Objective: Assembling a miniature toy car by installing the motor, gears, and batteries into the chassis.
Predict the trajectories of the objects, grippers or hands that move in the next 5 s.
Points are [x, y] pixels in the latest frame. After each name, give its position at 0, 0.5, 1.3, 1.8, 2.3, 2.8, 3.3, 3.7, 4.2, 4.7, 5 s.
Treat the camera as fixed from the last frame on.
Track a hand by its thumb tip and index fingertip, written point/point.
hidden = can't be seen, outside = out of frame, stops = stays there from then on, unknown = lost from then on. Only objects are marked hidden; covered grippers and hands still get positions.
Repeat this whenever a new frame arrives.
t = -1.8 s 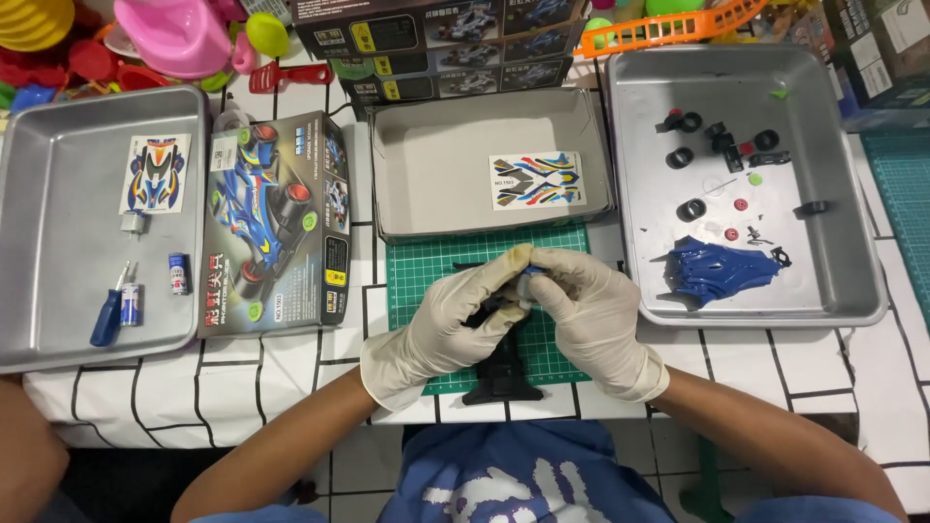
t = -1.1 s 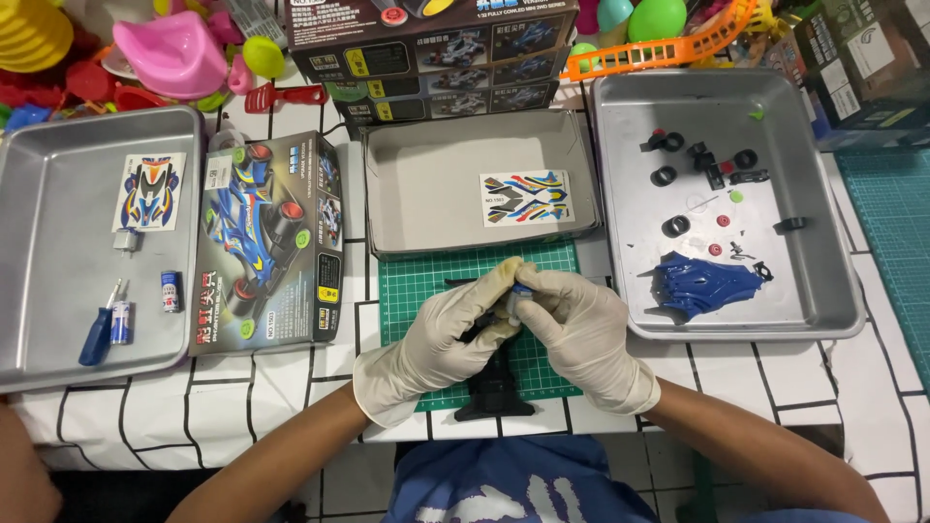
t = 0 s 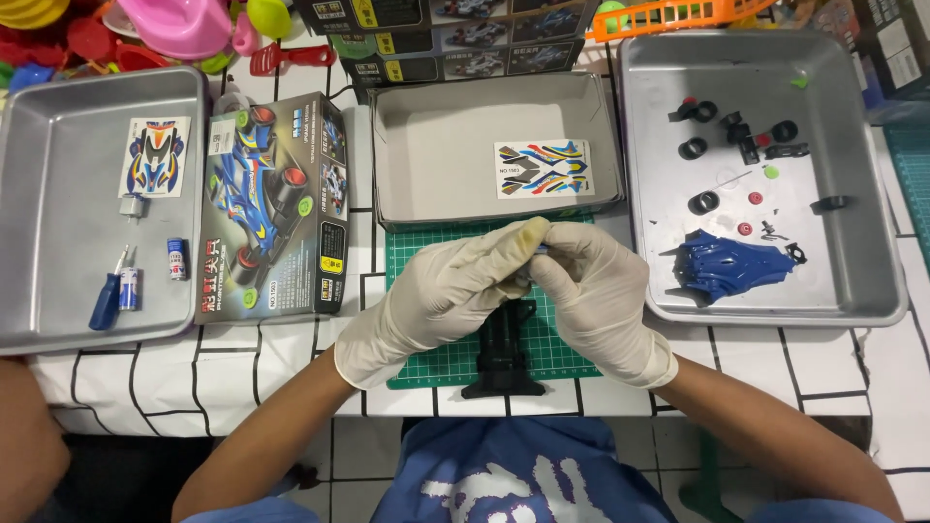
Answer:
small silver motor with blue mount: [533, 260] [515, 270] [529, 293] [509, 295] [504, 287] [497, 288] stops
left hand: [528, 280]/[537, 229] [528, 281]/[520, 243] [510, 320]/[517, 295] [499, 317]/[490, 281] [458, 322]/[449, 265] [482, 325]/[468, 291] [480, 327]/[470, 290] [481, 323]/[474, 287] [478, 325]/[472, 285] [457, 309]/[490, 283] [471, 316]/[487, 294]
right hand: [538, 256]/[541, 233] [518, 258]/[505, 253] [507, 325]/[517, 289] [514, 319]/[516, 287] [501, 301]/[501, 288] [496, 300]/[499, 291] [499, 301]/[498, 291] [502, 291]/[501, 294] [515, 316]/[490, 289] [533, 310]/[506, 278] [532, 320]/[501, 290]

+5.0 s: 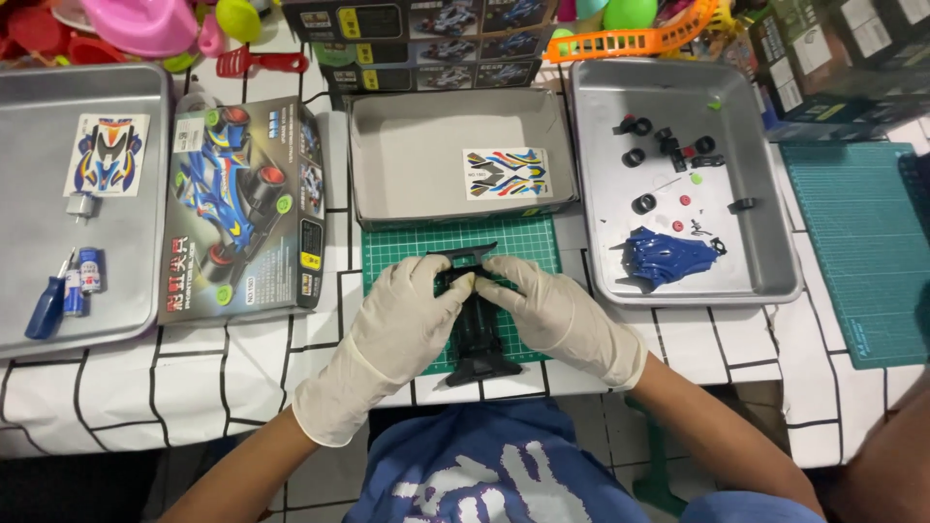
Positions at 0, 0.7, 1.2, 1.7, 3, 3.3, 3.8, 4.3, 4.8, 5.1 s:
black rubber tire: [705, 144] [705, 144] [705, 144] [705, 144] [705, 144] [705, 144] [705, 144] [701, 140] [719, 169] [726, 147]
black wheel hub: [741, 205] [741, 205] [741, 205] [751, 202] [711, 165] [720, 169] [713, 171] [729, 192] stops
left hand: [449, 306]/[465, 285] [477, 296]/[480, 258] [479, 297]/[483, 258] [498, 340]/[489, 269] [455, 360]/[438, 275] stops
right hand: [506, 308]/[477, 281] [667, 304]/[639, 279] [808, 219]/[794, 197] [801, 207]/[768, 191] [746, 175]/[713, 151] [717, 172]/[707, 164] [704, 177]/[699, 174] [693, 145]/[686, 143] [710, 175]/[700, 179] [682, 189]/[668, 190]

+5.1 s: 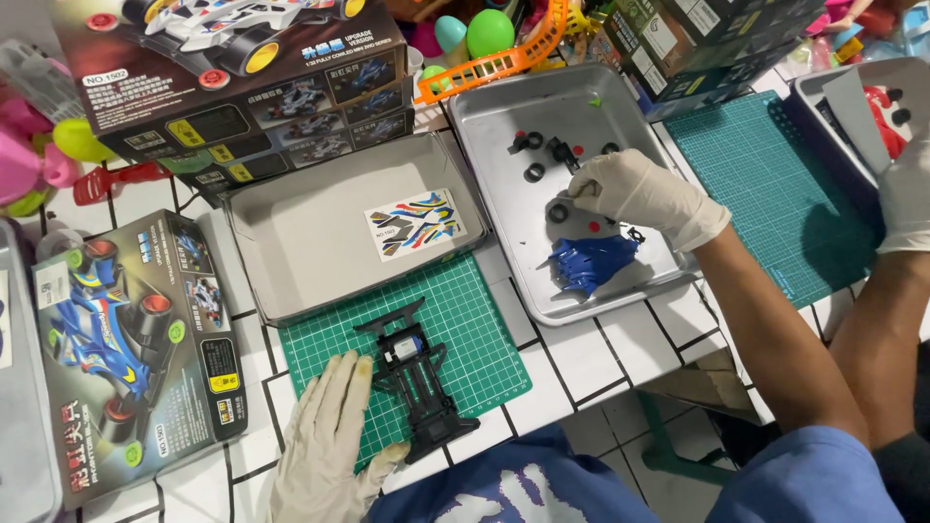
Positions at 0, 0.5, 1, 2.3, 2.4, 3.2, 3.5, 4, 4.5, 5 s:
left hand: [405, 447]/[364, 363] [402, 461]/[357, 375] stops
right hand: [584, 198]/[573, 200] [564, 160]/[569, 141] [572, 182]/[551, 169] [569, 192]/[560, 189] [572, 181]/[562, 183] [594, 171]/[578, 167] [559, 143]/[537, 130] [543, 134]/[524, 116] [536, 138]/[522, 131] [538, 144]/[526, 129]

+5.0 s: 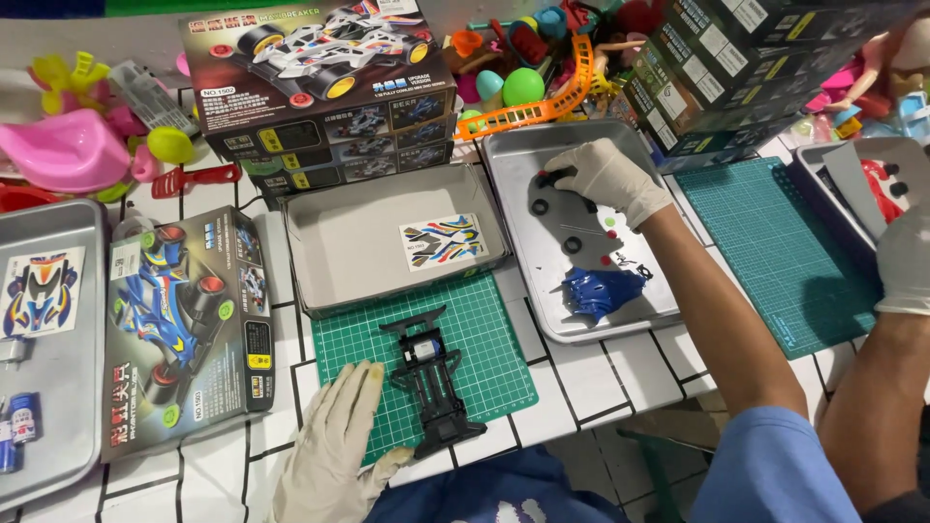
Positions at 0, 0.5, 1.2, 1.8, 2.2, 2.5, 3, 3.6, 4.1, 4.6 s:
black rubber tire: [559, 173] [591, 151] [442, 307] [444, 323] [448, 330] [450, 333] [470, 331] [430, 322] [464, 336] [456, 333]
left hand: [410, 450]/[376, 371] [402, 490]/[378, 408] [449, 318]/[439, 284] [448, 331]/[429, 296] [446, 330]/[435, 302] [455, 345]/[447, 312] [454, 340]/[451, 334] [436, 329]/[435, 294] [463, 343]/[458, 316] [445, 333]/[441, 330]
right hand: [559, 182]/[549, 168] [582, 161]/[586, 146] [447, 326]/[447, 296] [459, 330]/[453, 296] [461, 324]/[453, 293] [457, 347]/[458, 322] [461, 319]/[465, 314] [483, 300]/[477, 286] [467, 332]/[469, 317] [455, 334]/[458, 318]

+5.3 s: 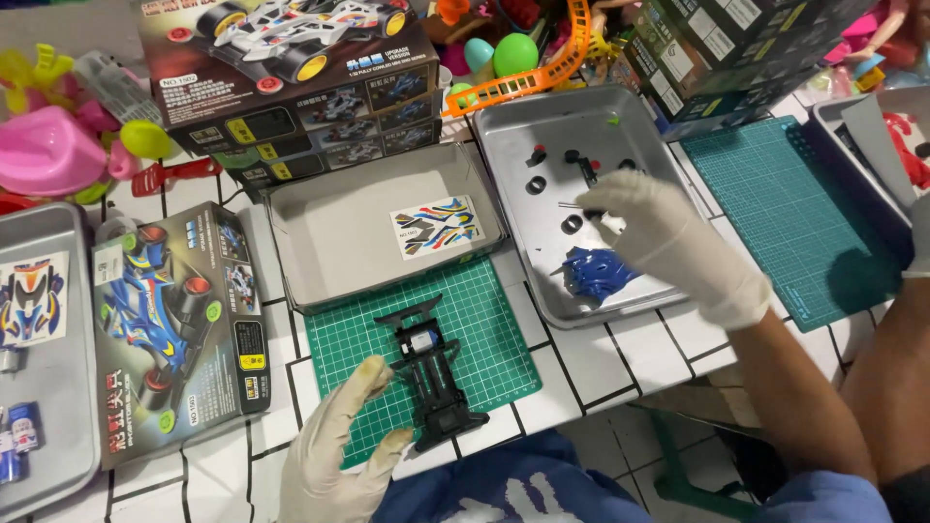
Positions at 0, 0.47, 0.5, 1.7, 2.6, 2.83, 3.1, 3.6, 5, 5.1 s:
black rubber tire: [594, 211] [593, 143] [592, 142] [587, 148] stops
black rubber tire: [628, 166] hidden hidden [642, 155] [632, 158] [632, 154] [627, 160] [567, 159] [438, 315] [438, 317]
left hand: [409, 434]/[369, 360] [404, 435]/[374, 376] [405, 437]/[376, 379] [383, 444]/[358, 386] [383, 450]/[354, 388] [381, 452]/[353, 388] [392, 452]/[367, 388] [462, 382]/[451, 339] [434, 324]/[421, 289] [443, 327]/[421, 288]
right hand: [598, 242]/[566, 203] [592, 149]/[592, 141] [586, 152]/[587, 142] [675, 158]/[635, 152] [633, 164]/[625, 159] [632, 162]/[624, 154] [644, 157]/[619, 161] [576, 165]/[568, 140] [446, 327]/[452, 298] [450, 323]/[456, 298]

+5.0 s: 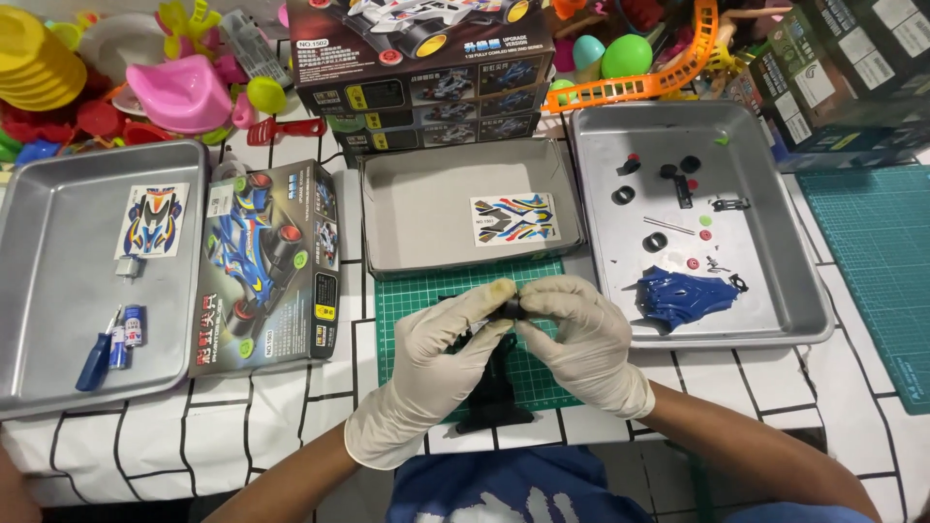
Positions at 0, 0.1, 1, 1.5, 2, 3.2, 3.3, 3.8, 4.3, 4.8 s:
black rubber tire: [511, 307] [511, 309] [510, 307] [514, 353] [505, 316] [685, 219] [702, 212] [687, 220] [687, 219] [684, 211]
left hand: [509, 314]/[503, 277] [515, 319]/[502, 276] [521, 323]/[506, 288] [516, 364]/[514, 332] [513, 328]/[494, 295] [442, 374]/[434, 325] [429, 385]/[419, 335] [436, 390]/[427, 348] stops
right hand: [515, 320]/[527, 292] [519, 317]/[531, 293] [547, 320]/[536, 315] [520, 360]/[524, 328] [531, 333]/[523, 301] [678, 231]/[663, 203] [716, 223]/[683, 204] [706, 226]/[683, 211] [699, 226]/[687, 220] [689, 219]/[681, 211]

